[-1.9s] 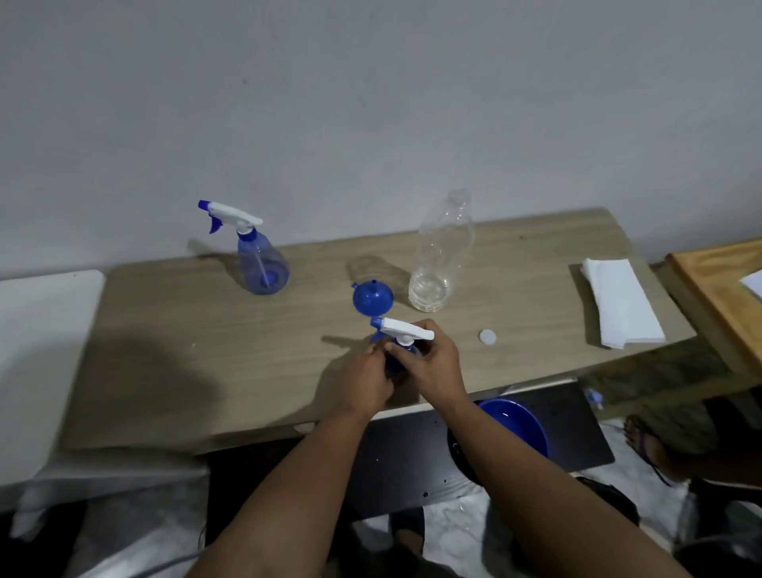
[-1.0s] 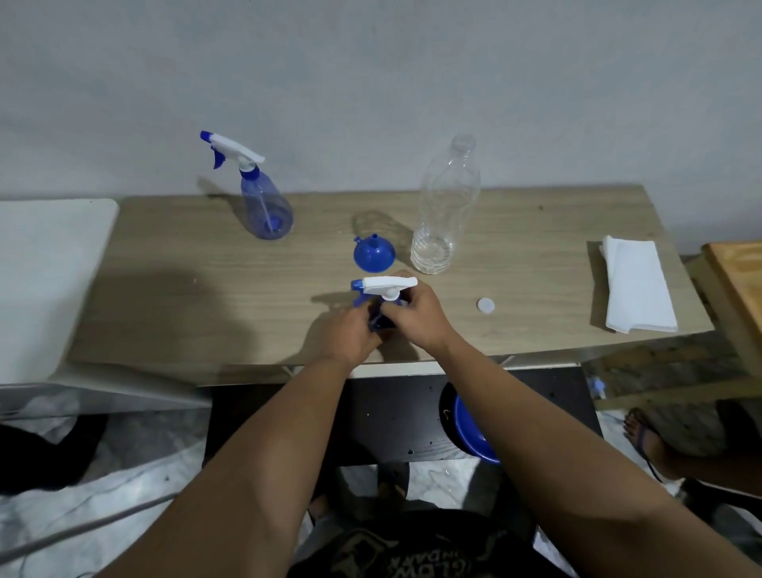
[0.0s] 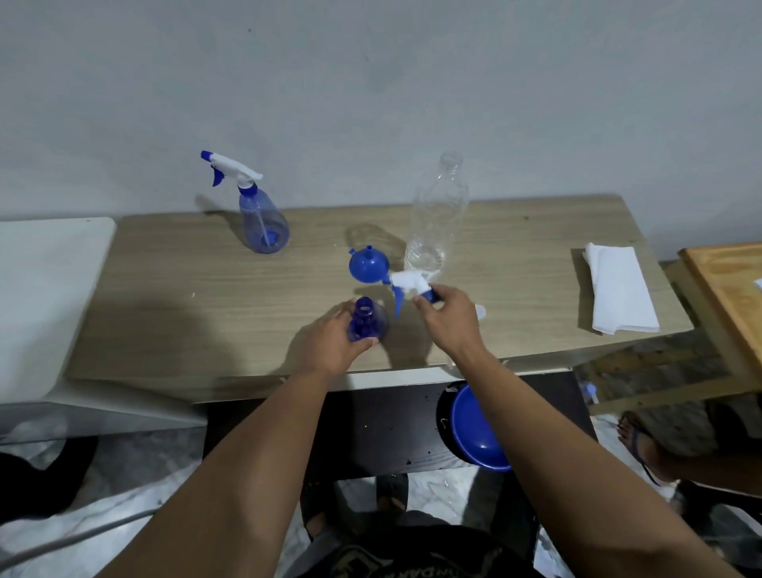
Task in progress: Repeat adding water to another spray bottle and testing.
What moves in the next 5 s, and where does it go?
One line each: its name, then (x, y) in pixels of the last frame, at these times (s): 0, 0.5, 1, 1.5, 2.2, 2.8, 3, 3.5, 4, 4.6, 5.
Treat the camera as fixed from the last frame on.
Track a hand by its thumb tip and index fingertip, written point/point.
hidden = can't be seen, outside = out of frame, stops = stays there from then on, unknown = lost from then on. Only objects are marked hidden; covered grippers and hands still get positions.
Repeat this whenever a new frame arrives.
small round blue spray bottle body: (366, 323) (357, 318) (345, 312) (343, 311) (359, 302) (359, 299) (361, 299) (363, 308) stops
white and blue trigger spray head with tube: (408, 285) (412, 319) (409, 325) stops
blue funnel: (368, 265) (368, 265) (354, 262) (349, 237) (357, 251) (361, 266) (361, 266) (362, 269) (362, 266) stops
large clear plastic bottle: (436, 218) (436, 218) (436, 218) (436, 218) (436, 218) (436, 218) (436, 218) (437, 218) (424, 255) (457, 316) (460, 316)
left hand: (378, 338)/(361, 307) (366, 334)/(347, 298) (346, 326)/(332, 288) (350, 327)/(333, 290) (362, 316)/(356, 297) (364, 309)/(353, 292) (372, 314)/(332, 250) (378, 300)/(356, 249) (378, 300)/(345, 249) (376, 293)/(357, 249) (377, 292)/(363, 252)
right hand: (417, 299)/(420, 309) (415, 317)/(423, 301) (363, 279)/(367, 257) (328, 248)/(360, 219) (347, 278)/(373, 232) (362, 301)/(385, 235) (426, 254)/(466, 220) (414, 215)/(452, 194) (388, 225)/(408, 157) (400, 298)/(405, 246) (404, 303)/(411, 250)

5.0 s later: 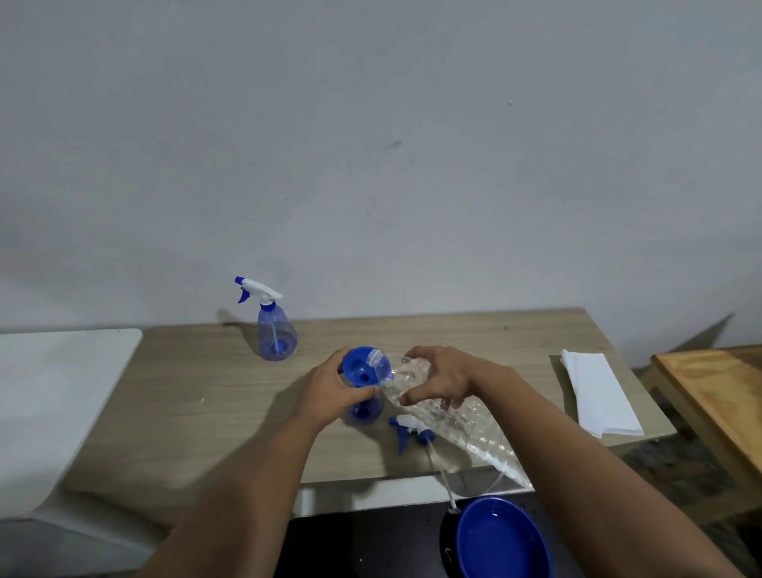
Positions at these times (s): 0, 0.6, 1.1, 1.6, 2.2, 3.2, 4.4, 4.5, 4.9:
blue funnel: (363, 366) (362, 365) (363, 364) (365, 367) (365, 371) (367, 367) (373, 351) (373, 356) (373, 349)
large clear plastic bottle: (452, 416) (451, 416) (451, 415) (445, 403) (439, 315) (430, 317) stops
left hand: (378, 394)/(366, 357) (379, 392)/(364, 354) (382, 392)/(365, 353) (377, 395)/(362, 351) (373, 414)/(360, 388) (366, 410)/(363, 393) (361, 418)/(352, 391) stops
right hand: (402, 403)/(406, 356) (406, 405)/(408, 360) (407, 406)/(409, 360) (406, 380)/(413, 329) (420, 312)/(454, 284) (356, 378)/(375, 333) (359, 364)/(384, 347) (361, 368)/(383, 352) (383, 371)/(380, 362)

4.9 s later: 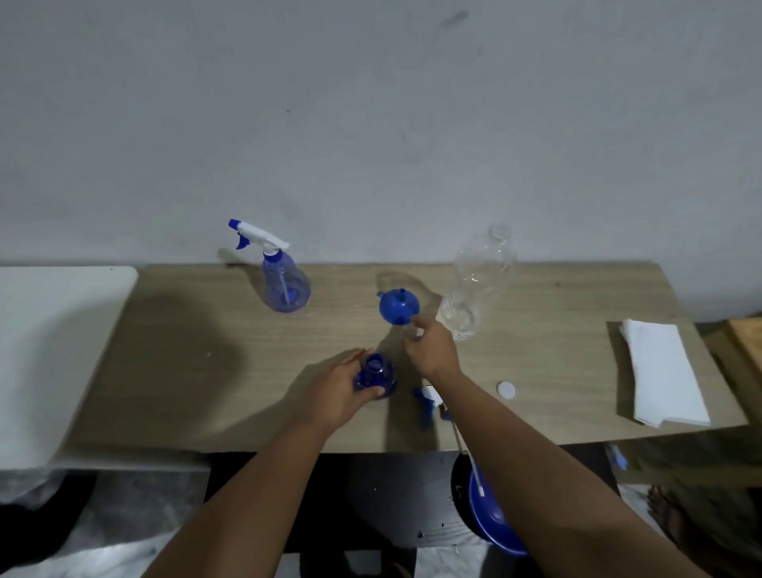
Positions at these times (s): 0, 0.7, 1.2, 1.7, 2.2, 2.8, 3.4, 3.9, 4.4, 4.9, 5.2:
small round blue spray bottle body: (376, 375) (385, 396) (384, 400) (383, 406) (385, 410) (384, 406) (377, 407) (377, 413) (371, 442) (347, 476) (349, 530)
white and blue trigger spray head with tube: (430, 399) (433, 405) (434, 294) (385, 370) (383, 377) (383, 379) (380, 381) (381, 379) (347, 364) (302, 382) (286, 439)
left hand: (383, 393)/(372, 356) (395, 405)/(381, 367) (390, 406)/(383, 374) (388, 411)/(378, 396) (374, 410)/(372, 394) (375, 402)/(374, 377) (369, 411)/(365, 399) (377, 418)/(367, 401) (384, 448)/(371, 411) (283, 463)/(253, 412) (245, 460)/(217, 426)
right hand: (410, 338)/(407, 326) (443, 420)/(461, 399) (430, 311)/(424, 300) (389, 384)/(382, 367) (378, 395)/(394, 380) (385, 401)/(395, 386) (384, 395)/(387, 382) (378, 394)/(379, 377) (342, 389)/(334, 372) (297, 417)/(295, 411) (277, 452)/(296, 458)

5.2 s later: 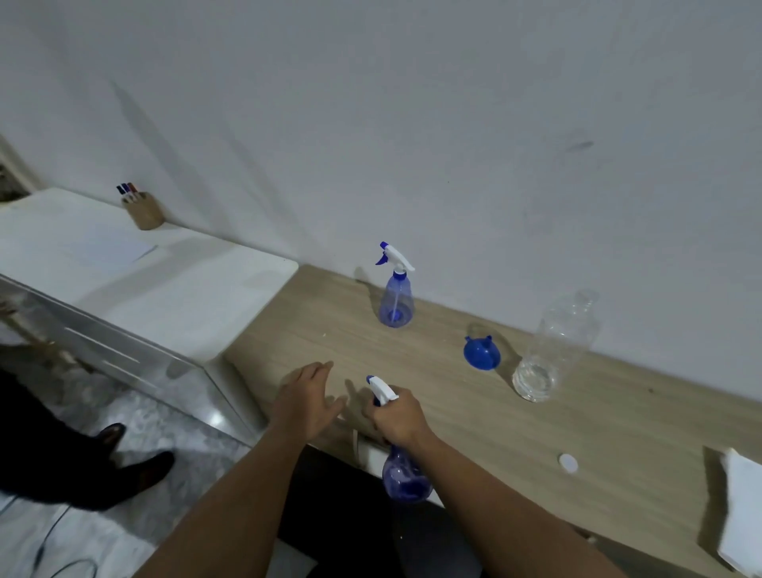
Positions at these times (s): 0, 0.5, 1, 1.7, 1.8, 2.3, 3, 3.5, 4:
small round blue spray bottle body: (406, 476) (402, 473) (395, 465) (376, 385) (365, 364) (350, 290) (357, 300) stops
white and blue trigger spray head with tube: (381, 390) (376, 386) (368, 378) (360, 319) (355, 299) (347, 242) (355, 263) stops
left hand: (342, 401)/(327, 375) (333, 395)/(316, 371) (327, 390)/(311, 361) (350, 390)/(341, 350) (361, 384)/(354, 341) (352, 301)/(349, 284) (347, 301)/(348, 288) (366, 349)/(367, 327) (535, 377)/(515, 321)
right hand: (367, 403)/(378, 414) (364, 401)/(376, 411) (357, 391)/(368, 401) (355, 337)/(354, 332) (350, 314)/(349, 314) (340, 264)/(348, 268) (355, 289)/(363, 282) (403, 343)/(402, 340) (558, 434)/(565, 424)

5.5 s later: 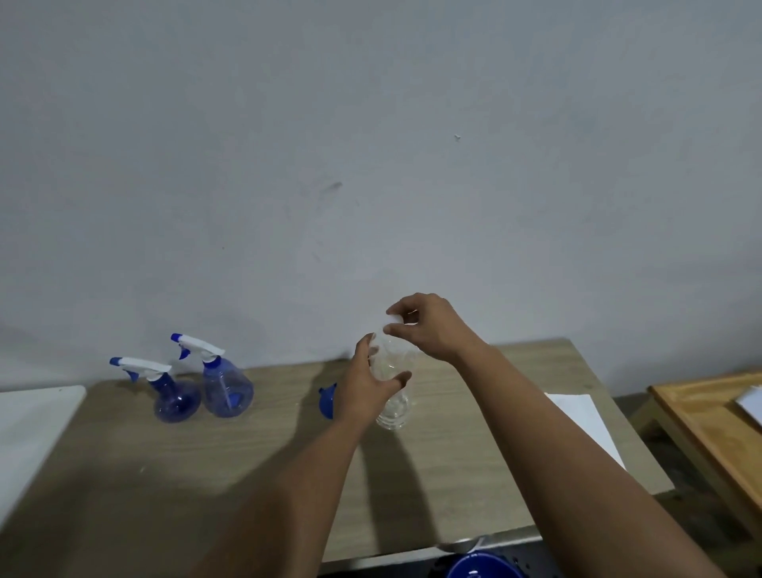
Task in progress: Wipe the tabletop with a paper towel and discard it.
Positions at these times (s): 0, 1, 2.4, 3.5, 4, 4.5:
blue funnel: (327, 402) (327, 402) (343, 370) stops
large clear plastic bottle: (391, 372) (392, 370) (371, 323) (372, 330) stops
white bottle cap: (394, 319) (393, 324) (369, 279) stops
white paper towel sheet: (587, 423) (587, 423) (587, 423) (587, 423) (578, 436) (575, 440)
left hand: (413, 375)/(372, 335) (412, 377)/(370, 336) (352, 385)/(334, 360) (556, 466)/(543, 422) (571, 459)/(561, 439) (573, 458)/(562, 445)
right hand: (387, 330)/(391, 319) (376, 339)/(384, 310) (355, 351)/(375, 327) (608, 465)/(611, 458) (584, 458)/(590, 465) (588, 458)/(588, 464)

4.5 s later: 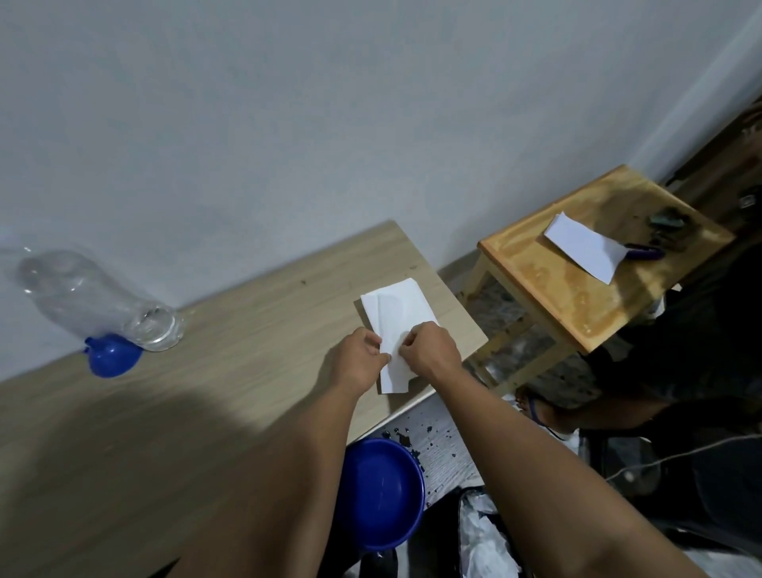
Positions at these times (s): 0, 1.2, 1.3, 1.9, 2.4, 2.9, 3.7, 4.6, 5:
white paper towel sheet: (398, 331) (182, 418) (119, 452) outside outside outside outside outside outside
left hand: (391, 354)/(379, 345) (130, 443)/(134, 402) (79, 461)/(78, 437) outside outside outside outside outside outside
right hand: (407, 347)/(409, 351) (209, 376)/(228, 341) (135, 408)/(140, 376) outside outside outside outside outside outside

